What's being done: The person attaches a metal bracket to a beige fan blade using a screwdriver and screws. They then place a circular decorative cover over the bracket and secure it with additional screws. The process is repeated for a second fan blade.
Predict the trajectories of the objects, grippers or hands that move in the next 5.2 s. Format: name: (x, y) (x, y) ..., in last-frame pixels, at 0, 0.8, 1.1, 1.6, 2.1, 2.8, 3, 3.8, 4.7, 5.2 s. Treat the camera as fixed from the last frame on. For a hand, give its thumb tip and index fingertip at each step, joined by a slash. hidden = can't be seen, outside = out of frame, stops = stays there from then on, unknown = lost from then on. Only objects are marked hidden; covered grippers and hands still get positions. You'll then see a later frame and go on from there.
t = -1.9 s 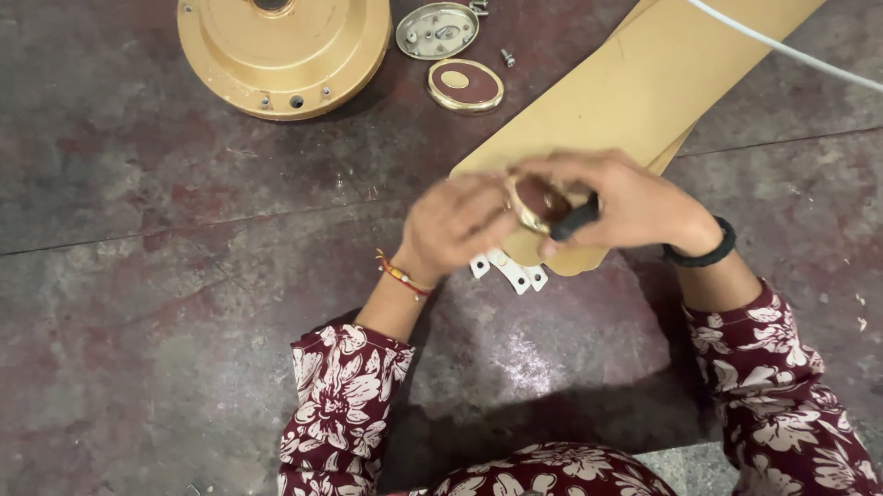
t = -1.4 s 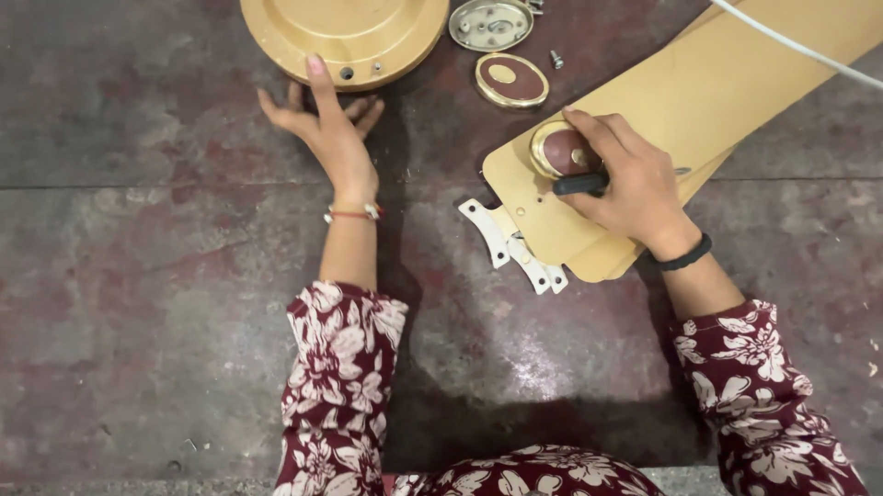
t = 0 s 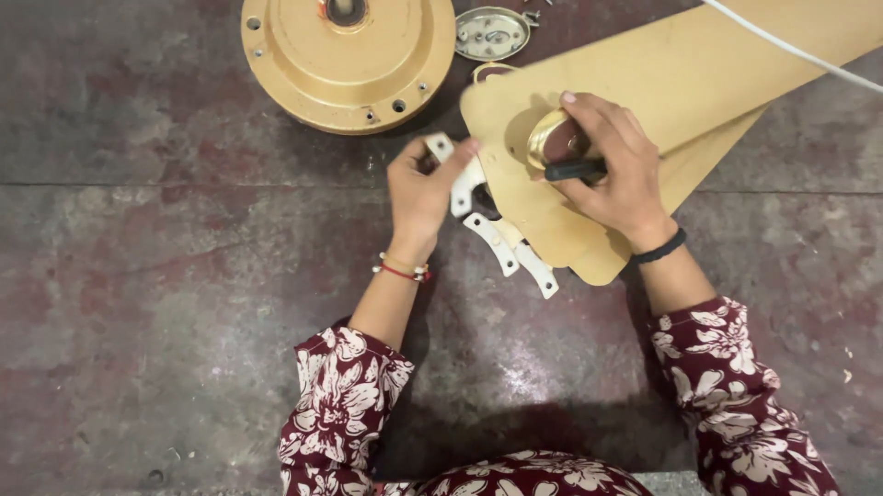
black-handled screwdriver: (578, 169) (573, 207) (562, 208) (567, 220) (568, 218) (565, 215) (569, 208) (571, 203) (577, 205) (603, 201)
maroon and gold oval cover: (559, 142) (563, 175) (546, 196) hidden hidden hidden hidden hidden hidden hidden
beige fan blade with bracket: (662, 85) (655, 96) (646, 101) (641, 109) (643, 106) (639, 105) (636, 105) (628, 106) (633, 105) (638, 102)
left hand: (481, 153)/(464, 149) (501, 196)/(480, 178) (489, 196)/(486, 182) (488, 195)/(482, 177) (487, 194)/(477, 174) (485, 191)/(467, 179) (494, 193)/(468, 176) (504, 195)/(468, 175) (498, 195)/(477, 174) (495, 185)/(458, 160)
right hand: (547, 174)/(567, 100) (567, 160)/(585, 155) (558, 167)/(566, 169) (549, 181)/(572, 180) (554, 175)/(573, 173) (547, 182)/(567, 178) (552, 181)/(589, 176) (535, 185)/(598, 153) (545, 193)/(597, 161) (567, 166)/(602, 161)

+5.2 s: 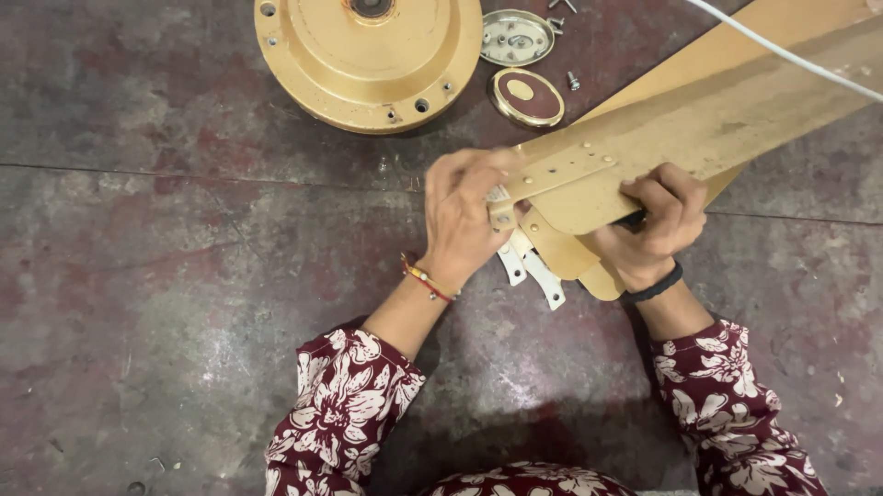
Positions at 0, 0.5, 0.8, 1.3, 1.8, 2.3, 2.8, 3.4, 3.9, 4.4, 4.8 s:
black-handled screwdriver: (631, 219) (609, 225) (596, 229) (574, 236) (575, 237) (575, 239) (580, 242) (582, 245) (638, 149) outside (599, 18)
beige fan blade with bracket: (687, 127) (698, 118) (684, 118) (658, 106) (660, 108) (657, 110) (665, 112) (677, 119) (689, 103) (666, 129) (674, 141)
left hand: (522, 196)/(495, 171) (480, 211)/(516, 179) (487, 196)/(511, 180) (464, 206)/(476, 157) (465, 210)/(473, 157) (469, 211)/(483, 161) (470, 211)/(493, 162) (469, 220)/(498, 156) (467, 198)/(488, 166) (493, 215)/(518, 171) (517, 236)/(541, 194)
right hand: (594, 181)/(636, 180) (604, 174)/(658, 182) (587, 181)/(610, 181) (545, 209)/(554, 189) (544, 209)/(557, 196) (546, 212)/(555, 197) (534, 234)/(560, 206) (543, 222)/(559, 201) (628, 141)/(617, 130) (596, 12)/outside (604, 33)/(576, 5)

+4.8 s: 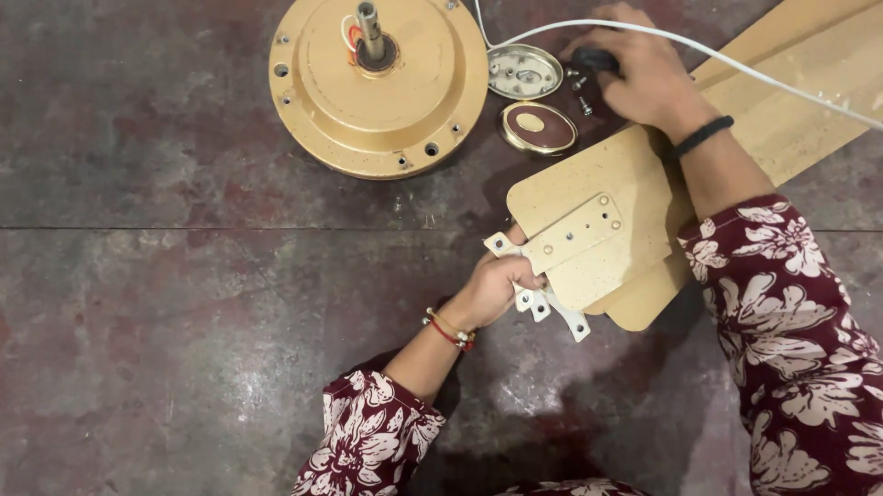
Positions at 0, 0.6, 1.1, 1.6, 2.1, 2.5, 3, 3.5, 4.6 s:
black-handled screwdriver: (596, 61) (611, 93) (537, 74) (542, 62) (628, 237) (598, 248) (603, 247) (600, 245) (612, 223)
small silver screw: hidden hidden hidden hidden (580, 228) (557, 230) (562, 229) (566, 229) (568, 234)
left hand: (532, 277)/(555, 233) (526, 272)/(550, 228) (530, 269)/(552, 225) (525, 270)/(549, 224) (514, 266)/(540, 223) (509, 270)/(533, 218) (511, 272)/(538, 224) (512, 271)/(540, 231) (517, 262)/(549, 226)
right hand: (603, 73)/(571, 51) (585, 107)/(594, 83) (536, 89)/(527, 67) (534, 67)/(538, 54) (592, 237)/(587, 218) (588, 236)/(578, 223) (596, 234)/(582, 219) (593, 233)/(578, 216) (581, 233)/(577, 224)

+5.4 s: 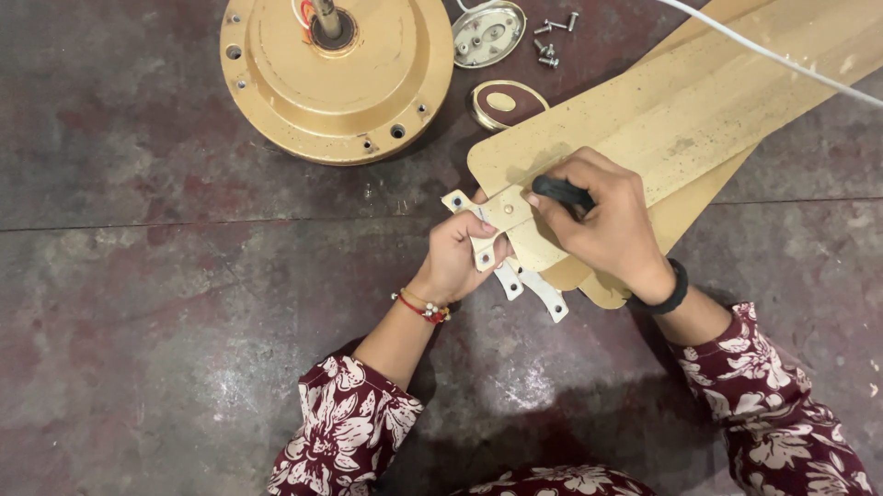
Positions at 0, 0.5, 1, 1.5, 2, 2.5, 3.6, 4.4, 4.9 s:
black-handled screwdriver: (564, 193) (670, 125) (609, 129) (606, 125) (608, 128) (600, 130) (593, 131) (589, 129) (570, 156)
beige fan blade with bracket: (673, 118) (672, 95) (669, 105) (662, 105) (667, 106) (665, 102) (660, 102) (660, 104) (658, 96)
small silver screw: (526, 194) (508, 170) (508, 170) (504, 168) (506, 168) (506, 165) (503, 166) (502, 169) (499, 180)
left hand: (483, 225)/(512, 195) (458, 195)/(488, 161) stops
right hand: (535, 200)/(546, 190) (645, 123)/(646, 106) (604, 122)/(632, 77) (597, 116)/(629, 78) (602, 116)/(632, 74) (592, 125)/(643, 82) (610, 117)/(634, 80) (650, 119)/(630, 72) (606, 152)/(604, 114)

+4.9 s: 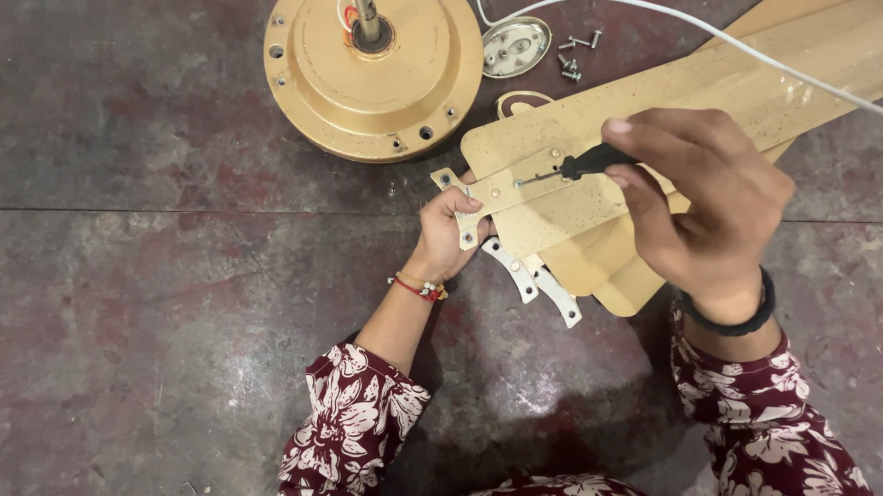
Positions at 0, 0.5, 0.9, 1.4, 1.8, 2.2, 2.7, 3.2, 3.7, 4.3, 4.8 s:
black-handled screwdriver: (585, 164) (585, 167) (585, 164) (573, 177) (580, 170) (578, 171) (578, 176) (575, 179) (575, 180) (578, 177) (585, 167)
right hand: (619, 163)/(618, 125) (600, 172)/(623, 121) (602, 171)/(612, 122) (593, 185)/(598, 151) (603, 173)/(613, 135) (621, 173)/(609, 139) (609, 183)/(616, 152) (597, 187)/(604, 152) (589, 188)/(595, 151) (609, 188)/(597, 146) (604, 166)/(604, 130)

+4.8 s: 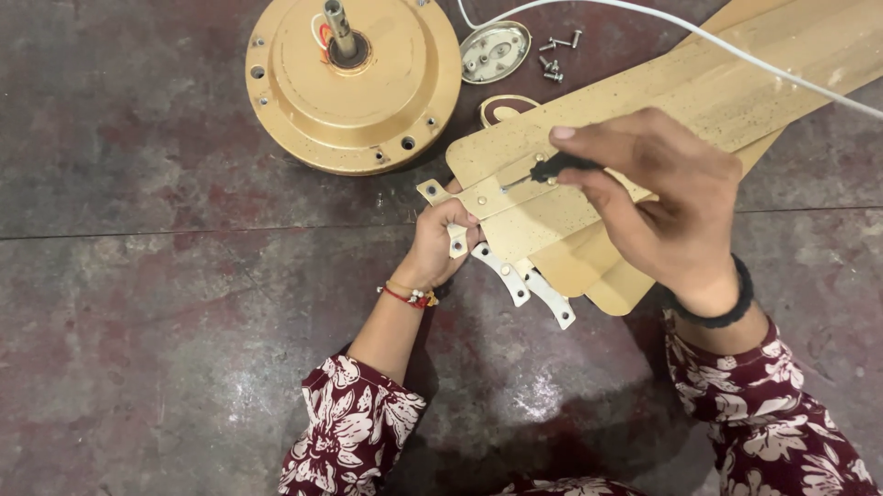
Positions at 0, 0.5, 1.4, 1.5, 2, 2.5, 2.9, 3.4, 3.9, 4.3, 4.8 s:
black-handled screwdriver: (552, 167) (547, 162) (557, 150) (558, 147) (537, 162) (555, 146) (565, 132) (553, 143) (559, 141) (562, 132) (538, 144)
beige fan blade with bracket: (660, 113) (659, 113) (659, 111) (661, 109) (661, 106) (661, 107) (669, 104) (665, 107) (662, 105) (675, 104) (660, 104)
right hand: (571, 164)/(565, 129) (575, 163)/(559, 130) (573, 155)/(564, 119) (568, 153)/(568, 115) (527, 174)/(530, 127) (540, 152)/(566, 115) (579, 133)/(588, 66) (547, 153)/(548, 104) (540, 146)/(581, 98) (548, 144)/(577, 66) (545, 139)/(544, 109)

